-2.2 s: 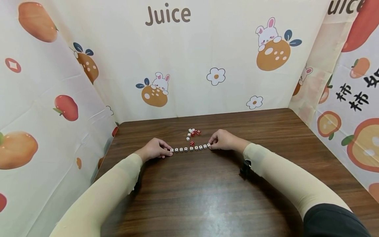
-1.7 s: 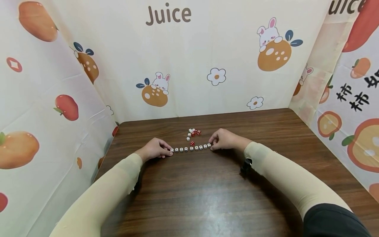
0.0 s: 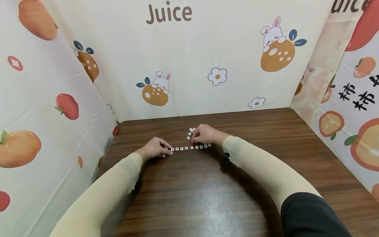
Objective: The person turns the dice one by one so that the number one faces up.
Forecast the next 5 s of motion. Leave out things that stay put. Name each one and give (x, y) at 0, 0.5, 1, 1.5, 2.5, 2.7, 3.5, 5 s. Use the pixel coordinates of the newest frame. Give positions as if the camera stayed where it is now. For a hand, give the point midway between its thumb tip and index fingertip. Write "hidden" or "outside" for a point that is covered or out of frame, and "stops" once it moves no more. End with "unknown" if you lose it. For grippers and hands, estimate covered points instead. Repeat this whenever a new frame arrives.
red die: (192, 142) (193, 142) (193, 142) (194, 141) (187, 140) (183, 141) (176, 143) (176, 144)
right hand: (192, 142) (194, 141) (192, 144) (194, 145) (186, 143) (182, 144) (176, 146) (189, 132)

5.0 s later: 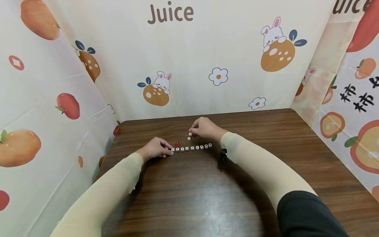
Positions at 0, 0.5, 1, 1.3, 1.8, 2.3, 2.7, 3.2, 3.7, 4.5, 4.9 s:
right hand: (190, 132) (200, 130) (201, 132) (202, 132) (202, 133) stops

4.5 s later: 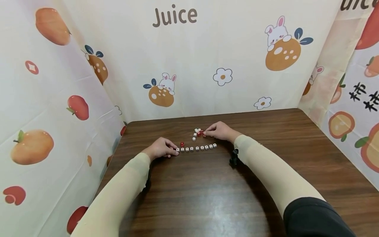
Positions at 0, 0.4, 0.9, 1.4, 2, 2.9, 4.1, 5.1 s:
red die: (204, 134) (203, 134) (204, 135) (204, 136) (201, 135) (195, 134) (186, 143) (187, 143)
right hand: (205, 135) (205, 135) (206, 138) (205, 138) (202, 138) (195, 137) (186, 146) (199, 129)

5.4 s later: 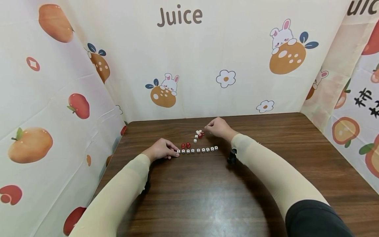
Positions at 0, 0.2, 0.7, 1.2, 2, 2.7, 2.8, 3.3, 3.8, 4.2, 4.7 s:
red die: (200, 136) (200, 136) (200, 136) (201, 138) (203, 139) (201, 140) (199, 141) (193, 144) (193, 144) (193, 144) hidden
right hand: (205, 130) (205, 131) (200, 135) (201, 138) (204, 137) (201, 143) (200, 144) (194, 147) (194, 147) (194, 147) (189, 146)

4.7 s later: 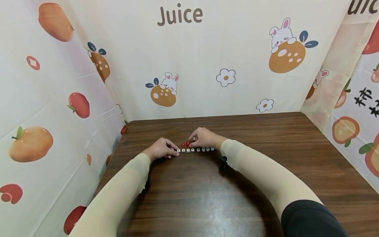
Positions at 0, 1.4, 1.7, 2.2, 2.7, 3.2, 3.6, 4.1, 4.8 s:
right hand: (189, 145) (204, 129) (204, 131) (204, 134) (204, 134) (202, 136) (204, 137) stops

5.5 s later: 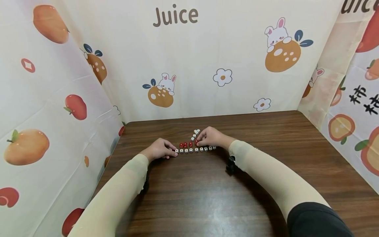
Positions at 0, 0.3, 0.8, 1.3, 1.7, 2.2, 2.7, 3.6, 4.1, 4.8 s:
right hand: (197, 145) (197, 146) (196, 146) (196, 142) (195, 136) (195, 137) (197, 138) (199, 140) stops

